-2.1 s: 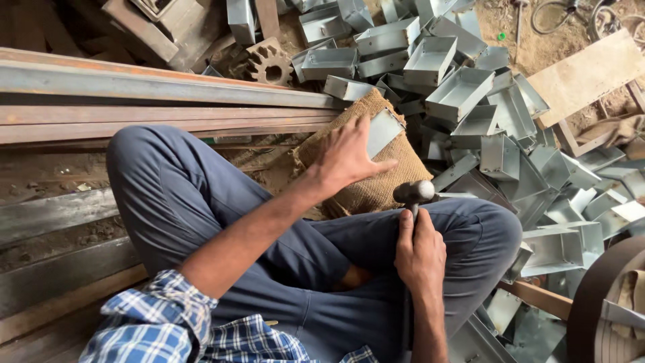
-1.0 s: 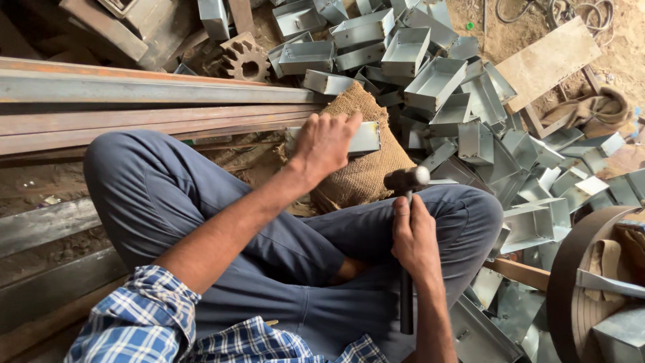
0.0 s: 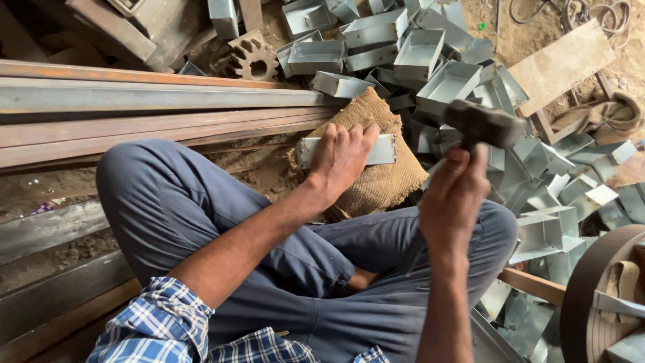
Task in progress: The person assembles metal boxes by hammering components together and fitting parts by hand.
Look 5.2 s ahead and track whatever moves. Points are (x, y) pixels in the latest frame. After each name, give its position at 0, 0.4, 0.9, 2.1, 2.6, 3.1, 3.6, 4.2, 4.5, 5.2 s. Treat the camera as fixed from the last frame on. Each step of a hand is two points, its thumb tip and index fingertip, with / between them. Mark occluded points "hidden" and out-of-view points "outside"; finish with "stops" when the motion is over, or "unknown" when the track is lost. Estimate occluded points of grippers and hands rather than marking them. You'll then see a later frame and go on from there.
hammer with dark handle: (474, 140) (458, 143) (482, 152) (428, 173) (418, 173) (421, 173) (421, 173) (420, 174) (420, 175) (403, 173)
galvanized sheet-metal box: (349, 151) (349, 151) (352, 149) (365, 155) (364, 154) (365, 155) (365, 154) (365, 155) (365, 155) (345, 155)
left hand: (358, 138)/(359, 136) (357, 140)/(361, 135) (362, 139)/(368, 131) (369, 145)/(372, 144) (370, 145)/(372, 142) (370, 147)/(373, 142) (370, 146)/(373, 142) (369, 146)/(373, 143) (369, 147)/(372, 143) (358, 148)/(361, 138)
right hand: (453, 153)/(446, 165) (441, 152)/(436, 165) (460, 165)/(449, 176) (417, 179)/(417, 185) (404, 179)/(413, 179) (407, 177)/(414, 180) (406, 178)/(413, 178) (406, 179)/(412, 179) (405, 179)/(413, 179) (395, 194)/(397, 197)

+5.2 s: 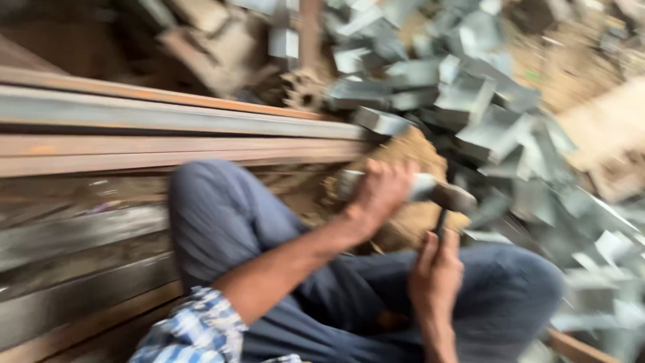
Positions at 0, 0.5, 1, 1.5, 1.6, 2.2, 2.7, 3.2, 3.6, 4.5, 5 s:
hammer with dark handle: (445, 212) (541, 212) (510, 200) (534, 221) (535, 231) (470, 224) (454, 234) (472, 233) (476, 242) (467, 230) (445, 224)
galvanized sheet-metal box: (388, 187) (384, 187) (383, 183) (382, 183) (382, 184) (384, 186) (385, 183) (398, 182) (394, 189) (419, 197) (408, 211)
left hand: (401, 182)/(405, 173) (396, 173)/(391, 175) (391, 173)/(390, 175) (391, 174)/(394, 172) (391, 174)/(394, 172) (390, 176)/(393, 176) (389, 179)/(397, 174) (414, 204)/(410, 156) (412, 200)/(398, 188) (433, 181)/(418, 160) (394, 142)/(385, 141)
right hand: (435, 232)/(437, 235) (492, 229)/(482, 237) (474, 223)/(465, 231) (492, 241)/(475, 245) (484, 244)/(469, 246) (453, 237)/(452, 242) (440, 246)/(439, 249) (456, 248)/(447, 264) (457, 251)/(448, 268) (455, 240)/(444, 258) (415, 225)/(424, 245)

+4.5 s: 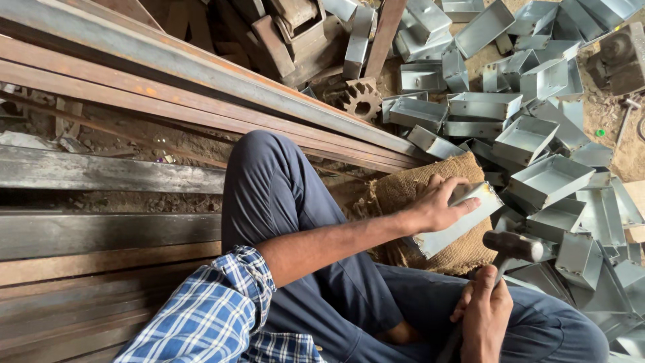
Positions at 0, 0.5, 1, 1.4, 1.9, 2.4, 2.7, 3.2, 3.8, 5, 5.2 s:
hammer with dark handle: (504, 260) (483, 249) (481, 247) (483, 251) (522, 302) (573, 299) (482, 266) (484, 267) (535, 275) (534, 294) (531, 292)
galvanized sheet-metal box: (457, 220) (447, 227) (445, 223) (446, 231) (482, 188) (463, 190) (455, 195) (453, 195) (462, 186) (468, 199) (465, 198)
left hand: (476, 207)/(464, 184) (445, 161)/(434, 159) (428, 163)/(421, 175) (461, 203)/(444, 183) (472, 232)/(468, 153) (461, 229)/(450, 154) (453, 233)/(448, 158) (456, 233)/(447, 156) (454, 229)/(446, 155) (460, 238)/(459, 164) (454, 237)/(455, 165)
right hand: (490, 267)/(472, 283) (453, 242)/(455, 264) (450, 238)/(451, 261) (451, 245)/(452, 264) (506, 309)/(479, 303) (526, 306)/(513, 311) (466, 279)/(467, 291) (472, 279)/(474, 288) (506, 294)/(502, 303) (528, 310)/(500, 311) (527, 313)/(527, 306)

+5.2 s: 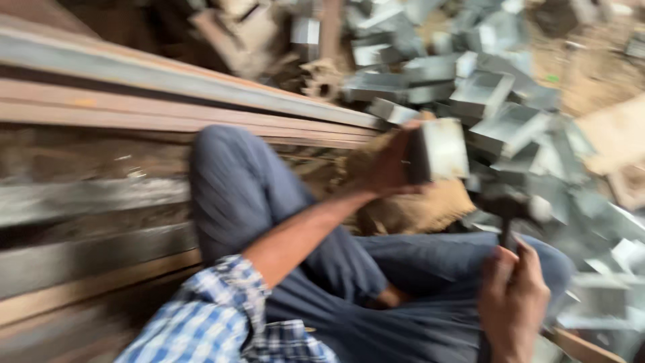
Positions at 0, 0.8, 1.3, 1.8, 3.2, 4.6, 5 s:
hammer with dark handle: (509, 226) (594, 174) (580, 133) (536, 125) (500, 203) (496, 191) (482, 232)
galvanized sheet-metal box: (435, 152) (424, 151) (421, 150) (429, 154) (459, 182) (457, 185) (461, 189)
left hand: (432, 192)/(420, 123) (424, 189)/(406, 118) (423, 189)/(405, 118) (425, 191)/(407, 124) (444, 185)/(452, 131) (432, 105)/(417, 115) (364, 181)/(360, 177)
right hand: (508, 246)/(508, 240) (551, 212)/(592, 197) (537, 175)/(578, 160) (523, 166)/(561, 147) (476, 203)/(477, 219) (482, 206)/(461, 226) (480, 212)/(463, 225)

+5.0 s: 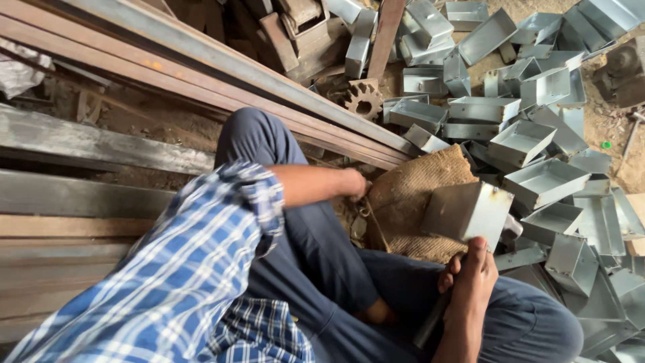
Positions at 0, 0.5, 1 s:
hammer with dark handle: (482, 260) (472, 260) (491, 277)
galvanized sheet-metal box: (469, 214) (456, 212) (481, 226)
left hand: (379, 196)/(376, 192) (391, 202)/(388, 199) (376, 201)/(370, 202)
right hand: (483, 239)/(465, 251) (471, 233)/(454, 242) (488, 250)/(469, 258)

